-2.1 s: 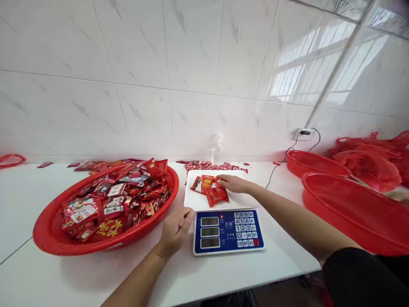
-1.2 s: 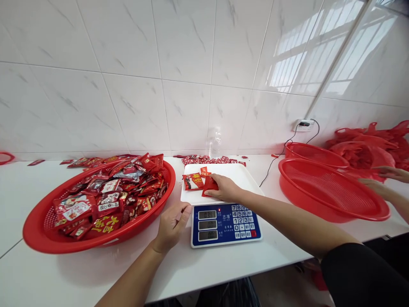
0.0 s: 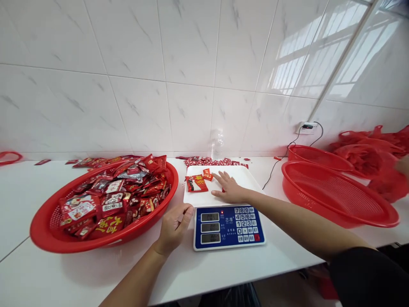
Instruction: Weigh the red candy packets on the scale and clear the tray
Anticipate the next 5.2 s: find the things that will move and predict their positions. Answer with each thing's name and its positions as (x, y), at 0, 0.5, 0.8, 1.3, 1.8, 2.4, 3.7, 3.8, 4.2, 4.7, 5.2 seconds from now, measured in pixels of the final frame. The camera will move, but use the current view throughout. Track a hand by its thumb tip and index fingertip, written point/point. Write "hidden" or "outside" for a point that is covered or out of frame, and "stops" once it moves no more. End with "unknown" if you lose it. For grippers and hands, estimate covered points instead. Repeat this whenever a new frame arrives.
red and yellow candy packet: (196, 183) (192, 185) (193, 185) (244, 158) hidden hidden hidden hidden hidden hidden hidden
left hand: (191, 209)/(194, 213) (191, 210)/(194, 216) (192, 210)/(194, 216) (191, 209)/(194, 214) (192, 209)/(195, 212) (186, 206)/(188, 198) (162, 213)/(164, 186) (162, 212)/(165, 187) (150, 198)/(157, 197) (160, 197)/(162, 196) (179, 167)/(183, 164)
right hand: (210, 193)/(211, 174) (187, 190)/(191, 177) (190, 189)/(195, 178) (242, 155)/(246, 152) (299, 171)/(306, 169) (204, 251)/(193, 250) (209, 249)/(200, 249) (209, 249)/(200, 249) (209, 248)/(200, 247) stops

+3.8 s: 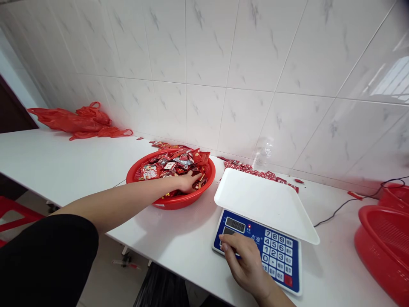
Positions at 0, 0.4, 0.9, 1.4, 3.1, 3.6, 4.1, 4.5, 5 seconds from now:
dark red packet with white picture: hidden hidden hidden hidden hidden hidden (203, 162) (228, 185) (228, 185)
left hand: (196, 194)/(203, 174) (190, 180)/(195, 180) (197, 182)/(199, 181) (218, 160)/(223, 159) (206, 177)/(205, 173) (197, 185)/(199, 181) (205, 170)/(204, 168) (226, 171)/(226, 167) (197, 184)/(200, 178)
right hand: (227, 246)/(219, 240) (227, 245)/(219, 239) (227, 245)/(219, 238) (228, 243)/(220, 237) (217, 266)/(213, 256) (217, 265)/(211, 256) (219, 263)/(211, 255) (218, 259)/(213, 250) (219, 260)/(212, 254)

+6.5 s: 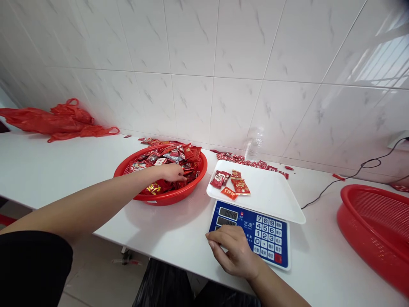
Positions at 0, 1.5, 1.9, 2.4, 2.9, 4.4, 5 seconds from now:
dark red packet with white picture: (219, 179) (219, 179) (219, 179) (219, 177) (212, 168) (207, 232) (204, 232)
left hand: (186, 181)/(177, 182) (212, 172)/(212, 170) (200, 172)/(202, 172) (226, 184)/(223, 173) (208, 173)/(211, 168) (233, 198)/(240, 169) (232, 183)/(245, 169)
right hand: (212, 245)/(206, 240) (202, 265)/(198, 257) (203, 261)/(199, 253) (203, 259)/(199, 251) (204, 259)/(200, 252) (213, 247)/(210, 241) (210, 248)/(209, 240)

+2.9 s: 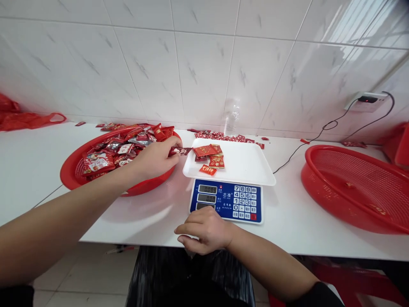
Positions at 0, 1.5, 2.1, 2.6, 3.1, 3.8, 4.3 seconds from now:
dark red packet with white picture: (181, 151) (181, 216) (178, 217) (178, 217) (179, 215) (177, 199) (160, 176)
left hand: (177, 156)/(181, 150) (206, 178)/(212, 148) (206, 163)/(219, 147) (207, 165)/(219, 147) (229, 159)/(224, 153) (188, 199)/(202, 198) (168, 174)/(179, 174)
right hand: (180, 242)/(176, 236) (185, 230)/(186, 223) (183, 231)/(185, 222) (183, 232)/(185, 222) (183, 230)/(184, 221) (190, 215)/(188, 220) (208, 155)/(210, 143)

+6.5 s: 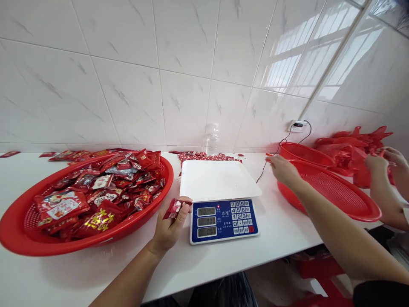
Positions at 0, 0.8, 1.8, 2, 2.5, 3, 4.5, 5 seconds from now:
dark red packet with white picture: (174, 209) (193, 208) (211, 178) stops
left hand: (186, 207)/(190, 203) (197, 215)/(198, 213) (187, 243)/(186, 233) (189, 242)/(187, 233) (182, 247)/(197, 221) (178, 247)/(196, 231) (188, 169)/(186, 171) (186, 175)/(185, 177)
right hand: (272, 166)/(265, 162) (190, 211)/(187, 209) (153, 213)/(138, 204) (153, 214)/(139, 202) (150, 187)/(145, 190) (144, 221)/(127, 213) (208, 166)/(204, 162) (208, 166)/(205, 165)

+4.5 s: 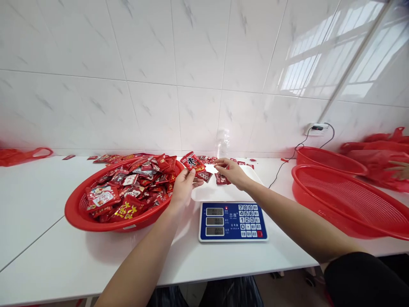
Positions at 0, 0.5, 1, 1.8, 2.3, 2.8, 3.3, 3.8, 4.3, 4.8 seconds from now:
red packet with black character: (191, 162) (191, 168) (190, 168) (189, 168) (191, 169) (189, 172) (193, 172) (192, 171) (197, 173) (203, 169)
small dark red candy packet: (204, 176) (204, 178) (204, 180) (203, 179) (206, 180) (210, 165) hidden hidden hidden hidden
tiny orange candy packet: hidden hidden (200, 172) (199, 171) (199, 173) (199, 175) (202, 176) (218, 162) hidden hidden
left hand: (198, 169)/(197, 172) (196, 175)/(196, 177) (197, 176)/(196, 178) (196, 176)/(195, 178) (197, 177)/(198, 177) (193, 177)/(195, 182) (197, 178)/(199, 178) (196, 178)/(199, 180) (200, 180)/(202, 182) (199, 184)/(192, 170)
right hand: (217, 167)/(214, 164) (217, 168)/(215, 167) (218, 173)/(215, 168) (227, 175)/(223, 172) (214, 184)/(211, 177) (215, 165)/(213, 164) (208, 182)/(200, 174) (220, 162)/(217, 162) (211, 164)/(209, 165) (204, 163)/(201, 161)

